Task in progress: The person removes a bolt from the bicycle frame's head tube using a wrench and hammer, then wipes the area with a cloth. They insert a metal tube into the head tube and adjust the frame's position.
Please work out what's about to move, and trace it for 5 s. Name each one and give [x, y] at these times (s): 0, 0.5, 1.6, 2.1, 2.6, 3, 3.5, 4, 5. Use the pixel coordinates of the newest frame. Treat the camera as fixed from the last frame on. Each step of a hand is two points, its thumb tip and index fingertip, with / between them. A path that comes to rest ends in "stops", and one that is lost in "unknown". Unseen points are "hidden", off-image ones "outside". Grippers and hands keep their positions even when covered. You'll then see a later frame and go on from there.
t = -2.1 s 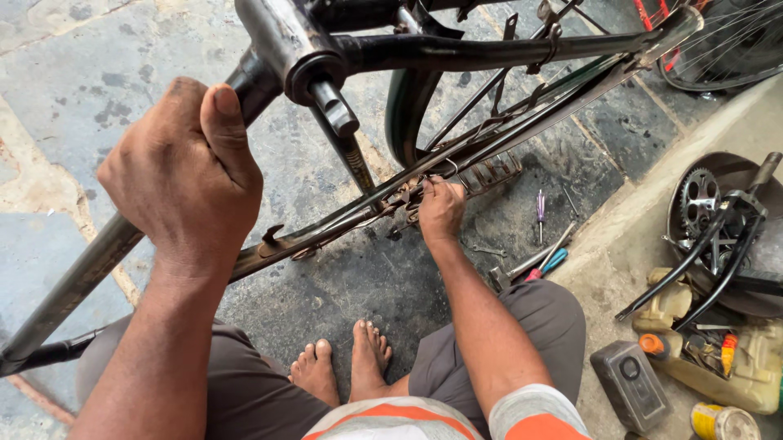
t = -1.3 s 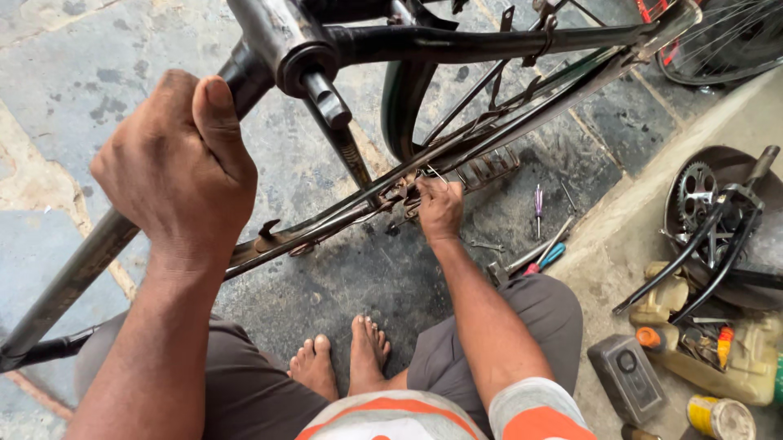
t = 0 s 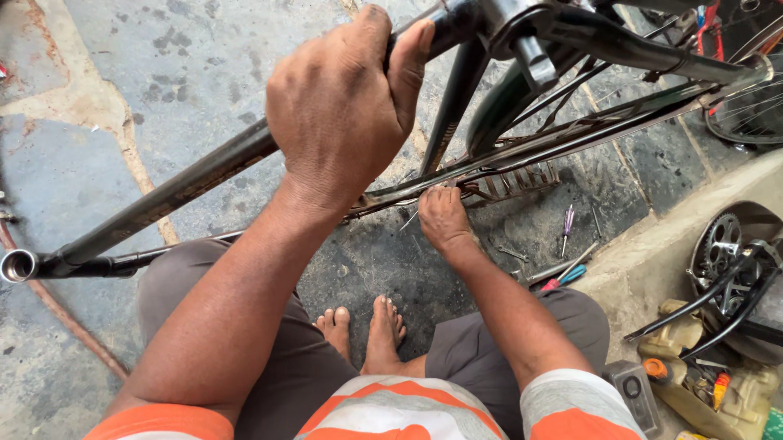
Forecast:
black bicycle frame: [450, 110] [456, 108] hidden hidden hidden [397, 86] [407, 88] [438, 96] [442, 94]
thin bent metal wire: [410, 220] [408, 222] [406, 237] [386, 255] [399, 246] [396, 237] [434, 205] [483, 165] [479, 172]
right hand: [428, 206]/[433, 190] [424, 206]/[424, 192] [428, 246]/[425, 245] [404, 240]/[401, 237] [429, 254]/[425, 249] [406, 246]/[406, 245] [449, 217]/[442, 216] [496, 159]/[493, 156] [494, 164]/[495, 165]

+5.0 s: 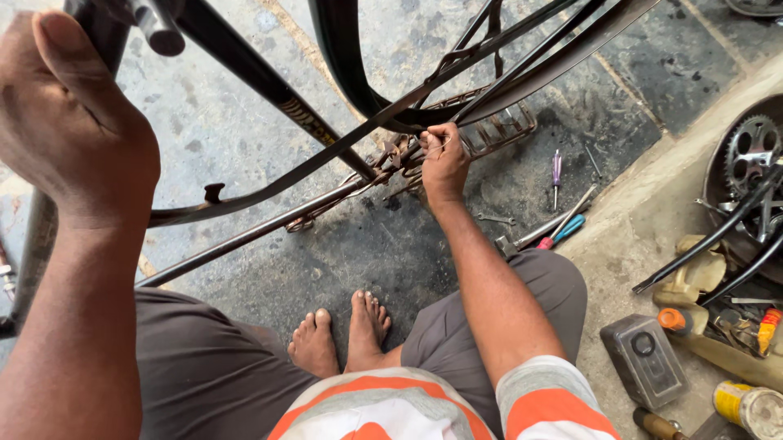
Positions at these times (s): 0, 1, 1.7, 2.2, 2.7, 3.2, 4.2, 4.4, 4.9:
black bicycle frame: [279, 95] [285, 92] [312, 92] [281, 90] hidden hidden [296, 101] stops
thin bent metal wire: [423, 144] hidden hidden hidden hidden [547, 390] hidden hidden hidden
steel socket wrench: hidden hidden hidden hidden hidden hidden [618, 342] [428, 352] [239, 298]
steel-headed hammer: [527, 238] [527, 238] [527, 238] [527, 238] [527, 238] [527, 238] [527, 238] [527, 238] [573, 203]
left hand: [63, 57]/[98, 107] [72, 47]/[103, 108] [101, 22]/[130, 88] [196, 160]/[226, 137] [355, 285]/[374, 280] [360, 273]/[368, 264] [470, 381]/[481, 290] [475, 366]/[477, 305] [252, 308]/[262, 306]
right hand: [430, 134]/[431, 135] [406, 157]/[396, 153] [632, 307]/[640, 302] [586, 379]/[595, 383] [541, 433]/[544, 436] outside [679, 357]/[667, 344] [486, 309]/[471, 298] [524, 228]/[517, 217]

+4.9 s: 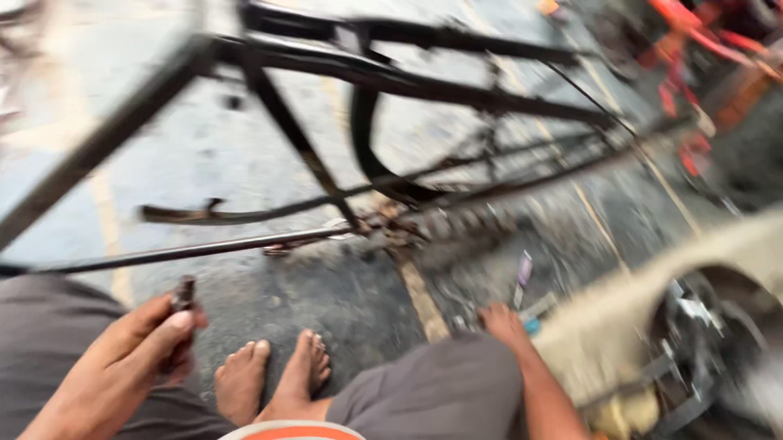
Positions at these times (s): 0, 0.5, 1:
steel socket wrench: [184, 303] [222, 17] [367, 62]
steel-headed hammer: [529, 310] [478, 281] [459, 273]
left hand: [191, 316]/[202, 317] [224, 84]/[244, 91] [368, 95]/[353, 102]
right hand: [479, 321]/[476, 309] [490, 285]/[489, 269] [460, 288]/[443, 274]

